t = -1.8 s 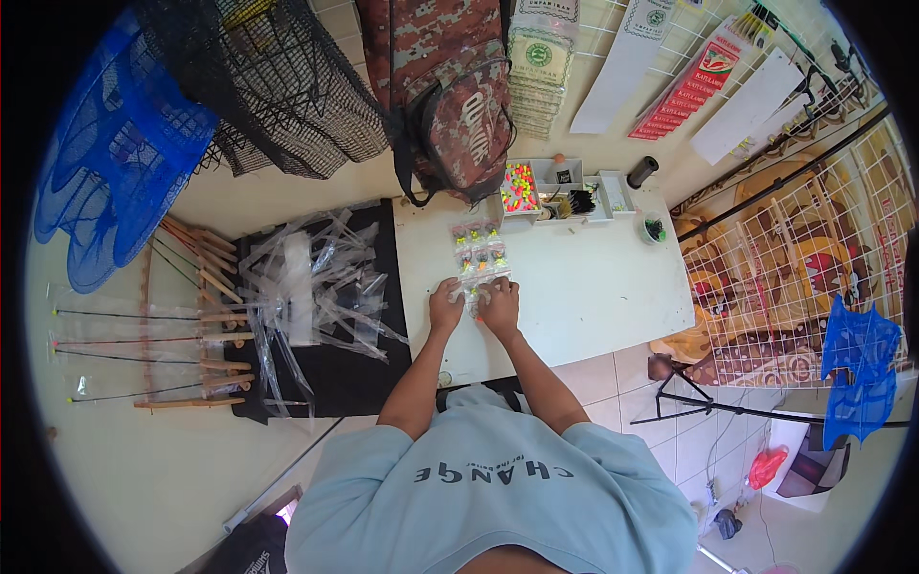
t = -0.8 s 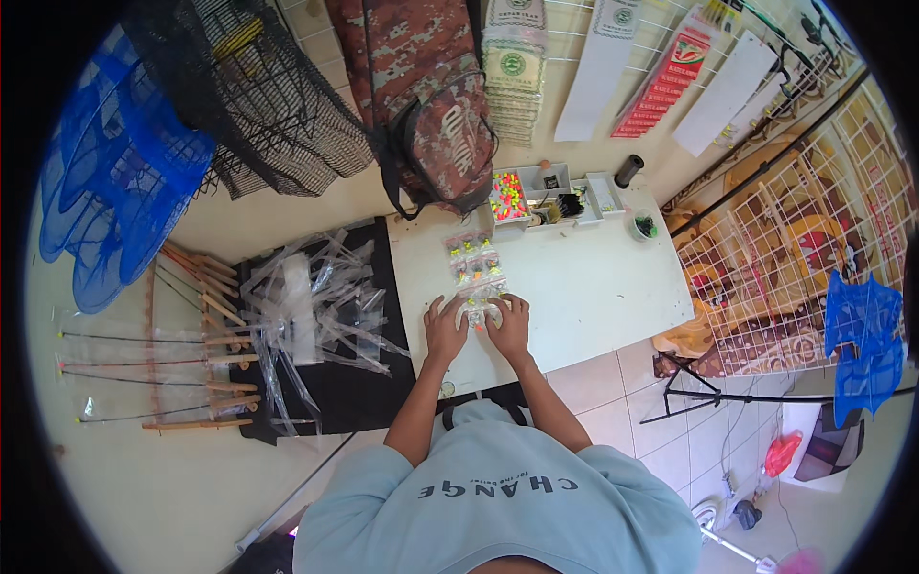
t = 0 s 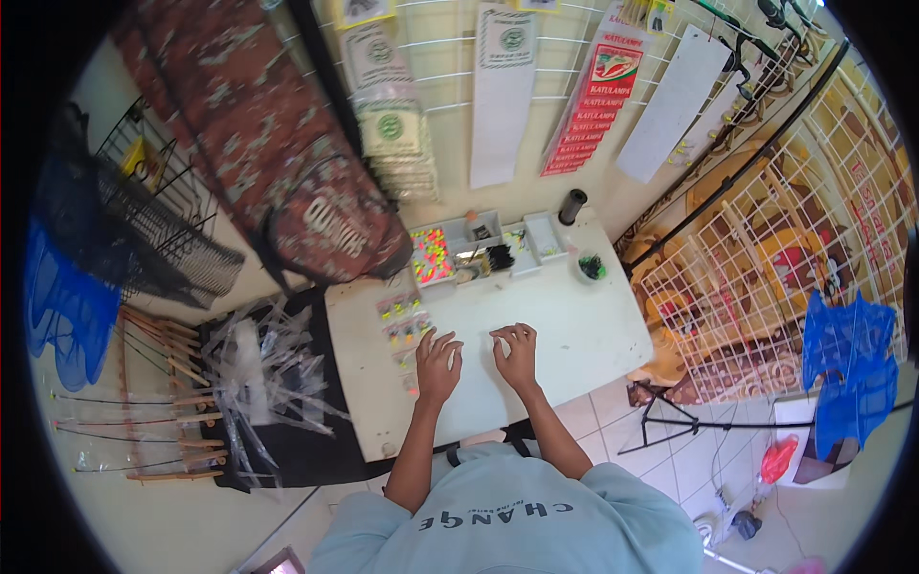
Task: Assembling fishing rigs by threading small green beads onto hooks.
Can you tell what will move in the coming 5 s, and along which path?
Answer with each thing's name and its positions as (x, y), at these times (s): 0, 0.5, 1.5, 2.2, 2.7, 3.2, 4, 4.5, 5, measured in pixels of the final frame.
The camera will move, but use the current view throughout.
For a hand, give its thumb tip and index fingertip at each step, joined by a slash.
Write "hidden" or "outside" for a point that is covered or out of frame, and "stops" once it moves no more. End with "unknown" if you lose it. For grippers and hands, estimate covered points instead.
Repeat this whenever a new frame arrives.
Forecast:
small clear zip bag: hidden (570, 241) (554, 252) (575, 242) (564, 268) (548, 283) (538, 293) stops
left hand: (458, 350)/(460, 344) (547, 294)/(549, 289) (546, 266)/(544, 256) (550, 263)/(546, 253) (556, 273)/(550, 271) (539, 288)/(536, 287) (532, 297)/(528, 294) stops
right hand: (499, 340)/(494, 333) (579, 283)/(576, 277) (553, 259)/(551, 244) (564, 245)/(565, 239) (562, 270)/(563, 262) (551, 288)/(548, 278) (542, 296)/(537, 287) stops

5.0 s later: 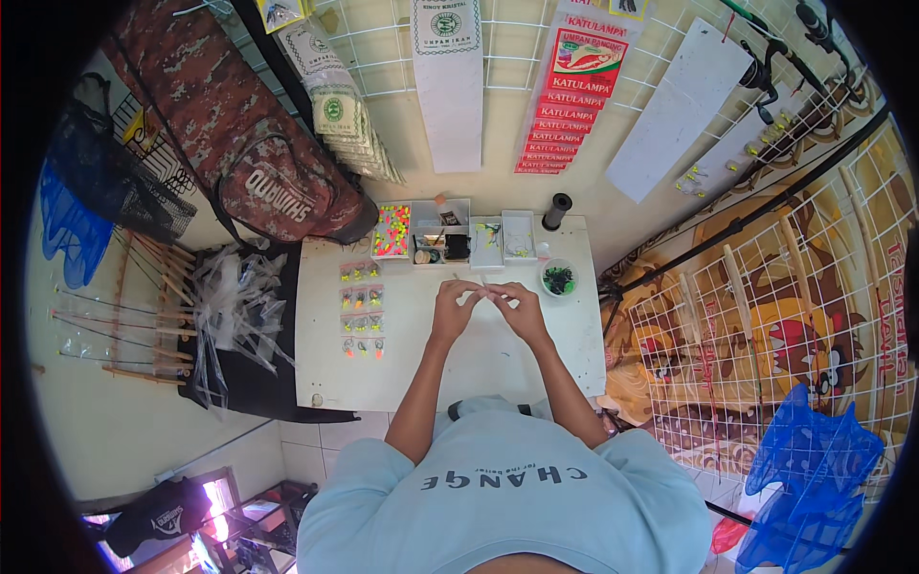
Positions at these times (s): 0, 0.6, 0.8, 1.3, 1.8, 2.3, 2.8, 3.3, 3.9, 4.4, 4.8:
small clear zip bag: (484, 291) (486, 289) (485, 288) (484, 290) (486, 291) (491, 290) (493, 291) (497, 285) stops
left hand: (481, 294)/(480, 289) (483, 289)/(482, 285) (483, 292)/(482, 287) (482, 293)/(480, 288) (484, 294)/(482, 287) (488, 296)/(487, 292) (487, 297)/(482, 293) (490, 302)/(493, 278) (493, 299)/(496, 278) (496, 298)/(499, 278) (497, 297)/(501, 273)

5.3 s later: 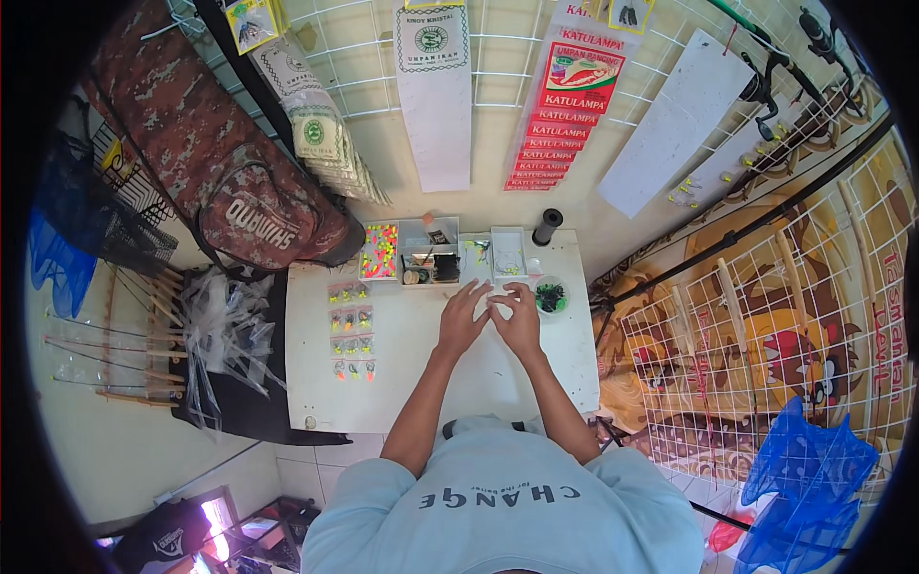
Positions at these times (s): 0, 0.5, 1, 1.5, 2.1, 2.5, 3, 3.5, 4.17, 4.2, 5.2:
small clear zip bag: (488, 300) (498, 295) (492, 291) (477, 275) (467, 261) (461, 259) (459, 256) (469, 260) (467, 255) (468, 255) (455, 258)
left hand: (489, 311)/(488, 287) (498, 304)/(496, 280) (493, 299)/(493, 281) (482, 285)/(479, 266) (471, 267)/(466, 252) (466, 267)/(462, 251) (463, 266)/(458, 246) (476, 267)/(467, 245) (471, 266)/(461, 245) (469, 265)/(460, 244) (460, 268)/(454, 249)
right hand: (491, 307)/(492, 300) (505, 297)/(506, 293) (503, 300)/(499, 290) (506, 287)/(503, 279) (487, 272)/(483, 266) (483, 271)/(482, 269) (488, 260)/(489, 253) (492, 256)/(487, 244) (498, 254)/(490, 239) (500, 255)/(493, 241) (484, 269)/(485, 268)

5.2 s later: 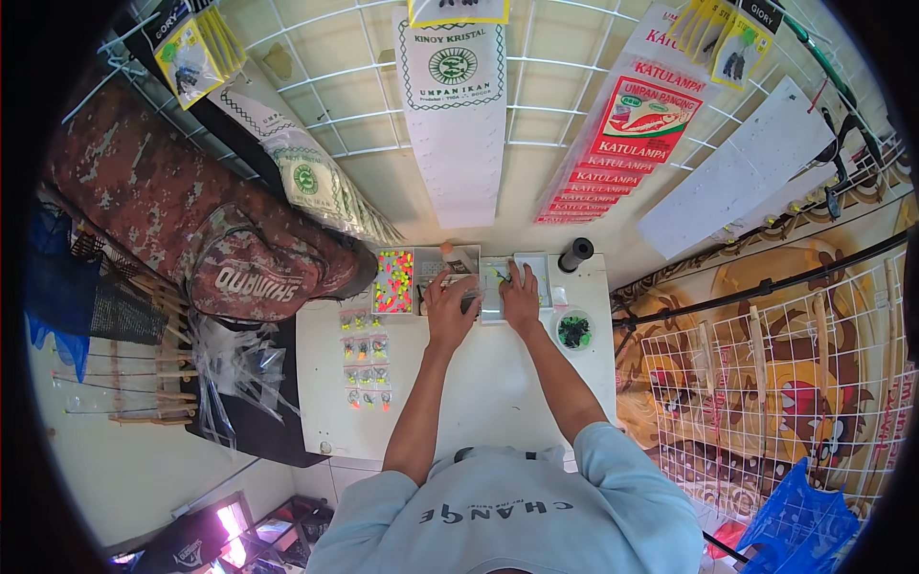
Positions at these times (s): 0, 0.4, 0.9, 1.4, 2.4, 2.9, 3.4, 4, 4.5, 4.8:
small clear zip bag: (472, 290) (470, 290) (478, 293) (482, 296) (476, 291) (478, 294) (501, 306) stops
fishing hook with green bead: hidden (507, 274) (495, 282) (493, 288) hidden hidden hidden hidden hidden hidden
left hand: (477, 300)/(471, 280) (478, 299)/(471, 280) (483, 305)/(473, 284) (489, 309)/(477, 288) (485, 302)/(471, 283) (484, 305)/(473, 286) (508, 315)/(504, 294) stops
right hand: (502, 293)/(503, 290) (509, 283)/(509, 274) (506, 284)/(503, 277) (504, 297)/(497, 282) (510, 287)/(503, 274) (524, 286)/(519, 279) (540, 298)/(538, 294) (526, 298)/(531, 295) stops

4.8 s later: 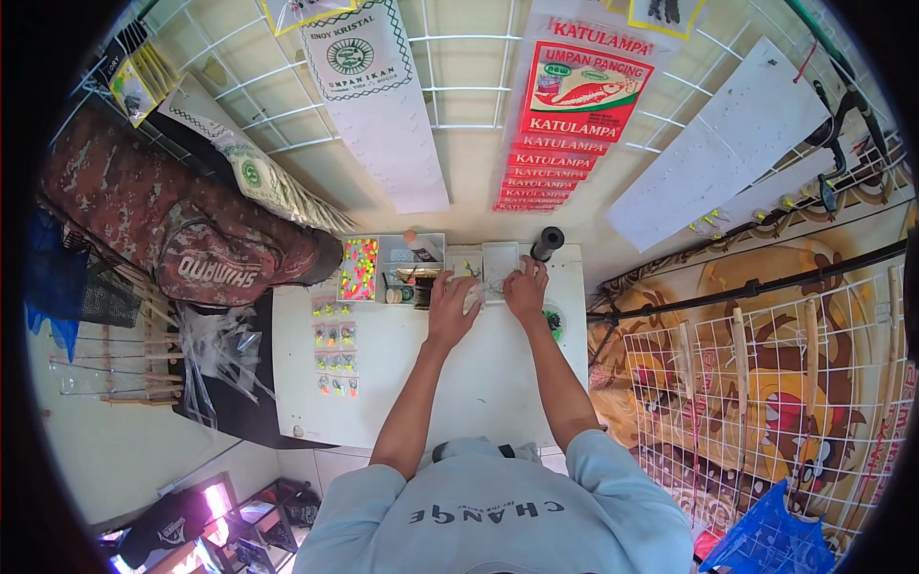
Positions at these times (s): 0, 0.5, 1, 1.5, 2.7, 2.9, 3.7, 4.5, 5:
small clear zip bag: (474, 291) (471, 291) (468, 290) (466, 291) (434, 294) (434, 292) (436, 289) (453, 292) (452, 298)
small metal fishing hook: (505, 284) (495, 268) (479, 277) (469, 280) hidden hidden hidden hidden hidden
fishing hook with green bead: hidden hidden hidden hidden hidden hidden (473, 278) (462, 281) (456, 286)
left hand: (477, 302)/(475, 282) (478, 298)/(472, 278) (477, 297)/(467, 277) (470, 300)/(460, 281) (442, 300)/(435, 281) (441, 301)/(434, 282) (444, 298)/(436, 280) (459, 303)/(448, 282) (460, 307)/(449, 287)
right hand: (505, 285)/(508, 282) (500, 272)/(500, 268) (484, 281)/(484, 276) (475, 284)/(474, 279) (482, 302)/(485, 295) (479, 302)/(476, 294) (476, 287)/(478, 290) stops

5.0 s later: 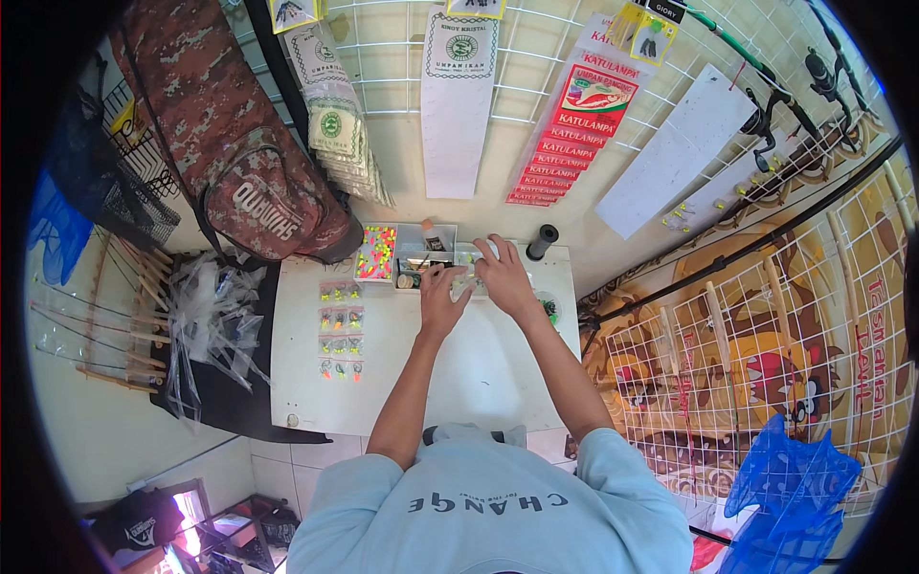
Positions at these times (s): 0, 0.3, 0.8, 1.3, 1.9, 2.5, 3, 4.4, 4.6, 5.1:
right hand: (485, 274)/(487, 272) (475, 274)/(480, 273) (490, 271)/(477, 259) (494, 272)/(476, 255) (491, 276)/(472, 268) (492, 280)/(470, 272) (499, 280)/(479, 271) (501, 279)/(482, 265) (500, 281)/(481, 267) (494, 287)/(473, 273)

